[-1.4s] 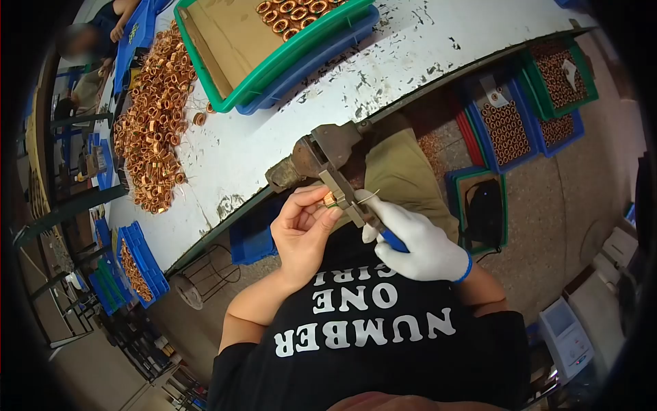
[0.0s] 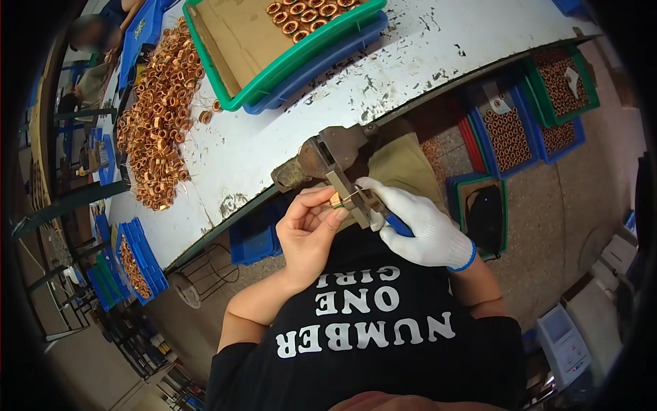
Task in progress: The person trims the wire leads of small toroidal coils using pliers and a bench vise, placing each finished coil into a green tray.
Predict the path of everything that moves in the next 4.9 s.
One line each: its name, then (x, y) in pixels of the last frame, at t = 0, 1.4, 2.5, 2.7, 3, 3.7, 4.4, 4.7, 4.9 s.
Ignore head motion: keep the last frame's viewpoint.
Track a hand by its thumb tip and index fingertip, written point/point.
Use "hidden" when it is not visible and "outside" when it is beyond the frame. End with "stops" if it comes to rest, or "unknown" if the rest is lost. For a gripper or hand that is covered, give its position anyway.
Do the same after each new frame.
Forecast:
blue-handled cutting pliers: (388, 216) (409, 199) (393, 207) (387, 215) (380, 218) (325, 230) (306, 233) (306, 223) (334, 220)
copper toroidal coil: (337, 200) (265, 175) (283, 54) stops
copper toroidal coil: hidden (184, 123) (216, 109) (222, 116) (229, 135) (232, 193) (295, 243) (296, 247) (275, 236)
left hand: (344, 217)/(332, 192) (279, 190)/(256, 159) (207, 107)/(207, 102) (223, 121)/(222, 113) (221, 133)/(221, 123) (223, 193)/(239, 176) (289, 246)/(302, 231) (292, 246)/(302, 230) (277, 244)/(275, 222)
right hand: (388, 231)/(366, 187) (402, 222)/(392, 173) (389, 229)/(378, 192) (384, 236)/(372, 201) (379, 239)/(364, 208) (319, 242)/(307, 218) (299, 245)/(282, 218) (301, 243)/(287, 211) (327, 243)/(317, 212)

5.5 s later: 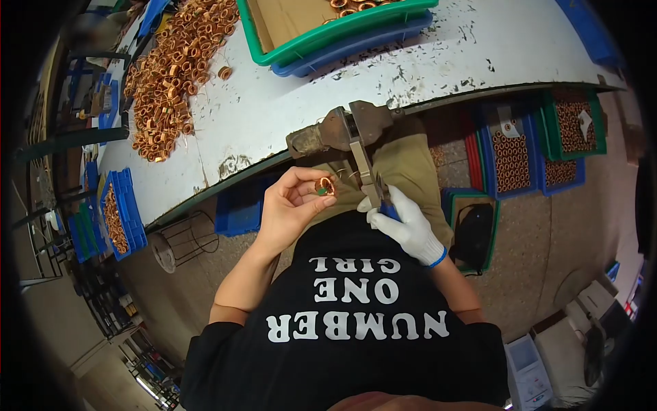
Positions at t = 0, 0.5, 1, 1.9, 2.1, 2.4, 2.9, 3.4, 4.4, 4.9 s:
blue-handled cutting pliers: (385, 200) (398, 201) (394, 203) (393, 200) (391, 203) (391, 202) (388, 193) (384, 194) (394, 213) (392, 212)
copper toroidal coil: (324, 187) (347, 172) (347, 172) (347, 175) (347, 174) (345, 175) (345, 175) (346, 174) (350, 177) (351, 176)
left hand: (334, 203)/(330, 176) (355, 193)/(352, 161) (347, 187)/(345, 161) (350, 193)/(344, 163) (350, 192)/(344, 162) (347, 188)/(342, 161) (349, 189)/(344, 162) (350, 193)/(345, 166) stops
right hand: (379, 221)/(370, 198) (388, 227)/(378, 200) (396, 212)/(387, 178) (401, 232)/(376, 211) (390, 210)/(383, 181) (389, 216)/(383, 187) (384, 218)/(370, 187) (388, 212)/(378, 182) (387, 221)/(381, 184) (394, 228)/(385, 183)

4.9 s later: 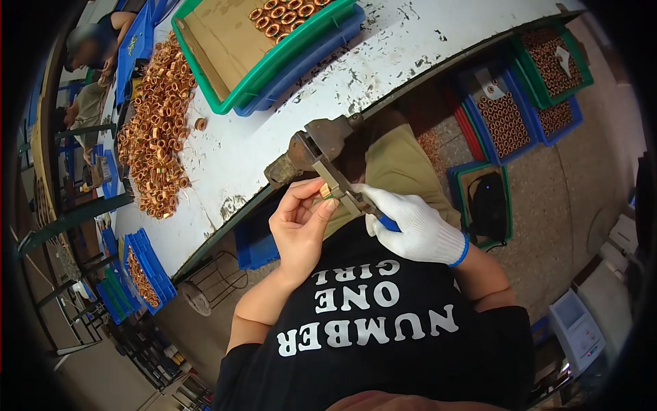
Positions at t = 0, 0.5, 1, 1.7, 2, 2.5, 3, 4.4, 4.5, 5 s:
blue-handled cutting pliers: (378, 215) (354, 184) (375, 200) (370, 207) (386, 198) (401, 182) (409, 175) (336, 226) stops
copper toroidal coil: (327, 192) (329, 192) (329, 193) (329, 194) (321, 197) (252, 166) (261, 47) stops
copper toroidal coil: (200, 123) (200, 123) (200, 123) (200, 123) (200, 123) (200, 123) hidden (261, 211) (268, 214) (282, 214)
left hand: (334, 205)/(322, 182) (333, 207)/(323, 183) (334, 207)/(323, 183) (334, 207)/(322, 183) (321, 213)/(310, 190) (260, 180)/(237, 153) (249, 53)/(252, 30) (263, 227)/(252, 193) (271, 228)/(262, 195) (274, 226)/(279, 199)
right hand: (384, 229)/(364, 189) (375, 182)/(341, 142) (378, 211)/(355, 169) (371, 214)/(350, 167) (375, 211)/(360, 164) (391, 202)/(380, 157) (397, 188)/(387, 149) (343, 242)/(311, 206) (345, 236)/(311, 201) (348, 238)/(313, 206)

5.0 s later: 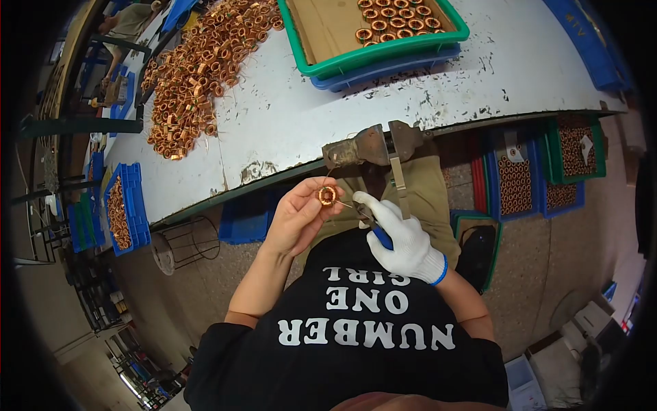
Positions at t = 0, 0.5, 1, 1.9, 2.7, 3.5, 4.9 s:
blue-handled cutting pliers: (376, 228) (380, 232) (385, 227) (382, 229) (396, 226) (426, 213) (416, 220)
copper toroidal coil: (326, 195) (323, 187) (326, 200) (350, 204) (356, 208) (380, 188) (384, 187)
left hand: (318, 203)/(330, 179) (313, 189)/(329, 172) (323, 207)/(333, 183) (348, 212)/(356, 190) (357, 218)/(366, 198) (382, 204)/(384, 176) (383, 201)/(379, 179)
right hand: (380, 239)/(361, 197) (384, 243)/(366, 202) (387, 239)/(372, 199) (386, 239)/(376, 203) (394, 237)/(385, 216) (418, 231)/(417, 194) (416, 232)/(412, 196)

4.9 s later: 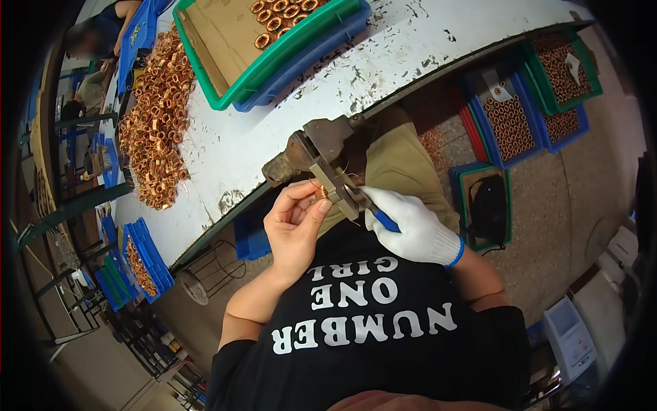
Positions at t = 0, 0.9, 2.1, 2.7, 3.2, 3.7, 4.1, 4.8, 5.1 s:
blue-handled cutting pliers: (376, 212) (374, 209) (378, 224) (376, 222) (388, 206) (381, 199) (370, 211) (408, 191) (402, 198)
copper toroidal coil: (321, 193) (322, 194) (324, 194) (324, 194) (324, 194) (325, 193) (324, 194) (281, 221) (267, 201)
left hand: (326, 207)/(315, 186) (329, 207)/(318, 187) (330, 206)/(319, 186) (332, 206)/(322, 186) (332, 205)/(321, 185) (332, 206)/(324, 184) (331, 206)/(321, 184) (286, 238)/(267, 214) (279, 214)/(255, 190)
right hand: (380, 224)/(364, 188) (380, 218)/(363, 182) (385, 236)/(361, 192) (382, 238)/(357, 193) (390, 224)/(362, 176) (388, 210)/(354, 169) (376, 230)/(347, 185) (398, 213)/(388, 164) (394, 217)/(383, 169)

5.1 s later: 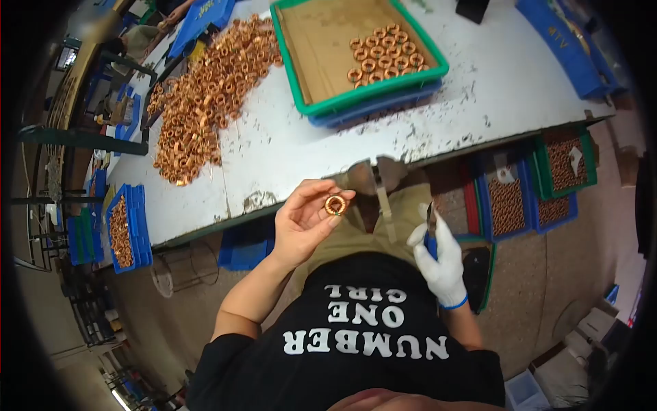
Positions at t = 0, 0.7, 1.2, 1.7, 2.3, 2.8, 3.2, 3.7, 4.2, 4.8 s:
blue-handled cutting pliers: (431, 234) (434, 219) (428, 220) (420, 226) (407, 243) (383, 251) (379, 251) (385, 249) (380, 254) (387, 251)
copper toroidal coil: (335, 204) (350, 65) (351, 65) (351, 65) (351, 65) (351, 65) (351, 65) hidden hidden hidden
copper toroidal coil: hidden hidden hidden (266, 124) (283, 175) (307, 211) (337, 242) (348, 231) (342, 235) (339, 234)
left hand: (339, 220)/(329, 192) (345, 73)/(350, 57) (243, 88)/(243, 80) (275, 125)/(272, 116) (281, 177)/(286, 158) (303, 209)/(314, 198) (330, 231)/(346, 235) (346, 230)/(357, 221) (350, 244)/(344, 220) (349, 246)/(345, 222)
right hand: (421, 248)/(421, 209) (421, 234)/(420, 197) (418, 235)/(418, 200) (412, 244)/(410, 213) (401, 259)/(396, 236) (381, 264)/(369, 230) (381, 263)/(369, 226) (383, 260)/(376, 235) (377, 265)/(372, 253) (386, 264)/(378, 241)

